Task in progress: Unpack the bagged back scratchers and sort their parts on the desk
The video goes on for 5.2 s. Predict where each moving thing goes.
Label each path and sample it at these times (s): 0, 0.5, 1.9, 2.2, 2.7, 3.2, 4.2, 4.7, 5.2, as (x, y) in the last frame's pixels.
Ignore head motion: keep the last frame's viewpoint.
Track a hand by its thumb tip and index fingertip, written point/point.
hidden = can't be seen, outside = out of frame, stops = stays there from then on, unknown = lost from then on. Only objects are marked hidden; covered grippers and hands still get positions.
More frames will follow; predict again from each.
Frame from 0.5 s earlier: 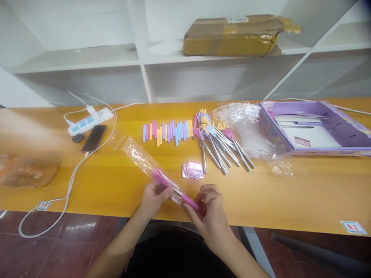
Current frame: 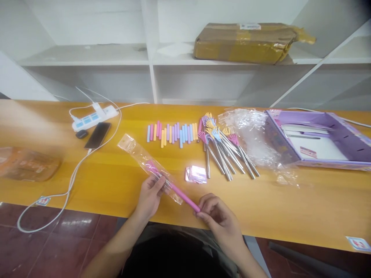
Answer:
pink back scratcher: (172, 186) (173, 183) (180, 177) (180, 179) (185, 182) (187, 190) (174, 190) (174, 184) (173, 192)
clear plastic sleeve bag: (150, 168) (169, 176) (179, 175) (178, 175) (183, 176) (184, 181) (171, 184) (173, 181) (173, 191)
left hand: (165, 177)/(165, 179) (187, 199)/(187, 203) (190, 205)/(195, 201) (188, 203)/(194, 206) (189, 207)/(199, 199) (189, 211)/(195, 222) (168, 182)/(167, 168) (170, 149)/(166, 145) (169, 151)/(171, 144)
right hand: (198, 210)/(204, 214) (187, 213)/(194, 199) (196, 200)/(199, 209) (193, 202)/(195, 205) (199, 208)/(192, 219) (205, 207)/(193, 219) (181, 210)/(184, 210) (194, 178)/(194, 174) (200, 160)/(200, 162)

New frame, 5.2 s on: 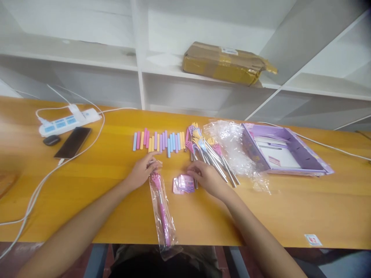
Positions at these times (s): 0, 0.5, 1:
left hand: (158, 162)/(160, 155) (157, 165)/(158, 160) (157, 161)/(154, 159)
right hand: (189, 172)/(189, 173) (187, 180)/(185, 174) (194, 177)/(192, 176)

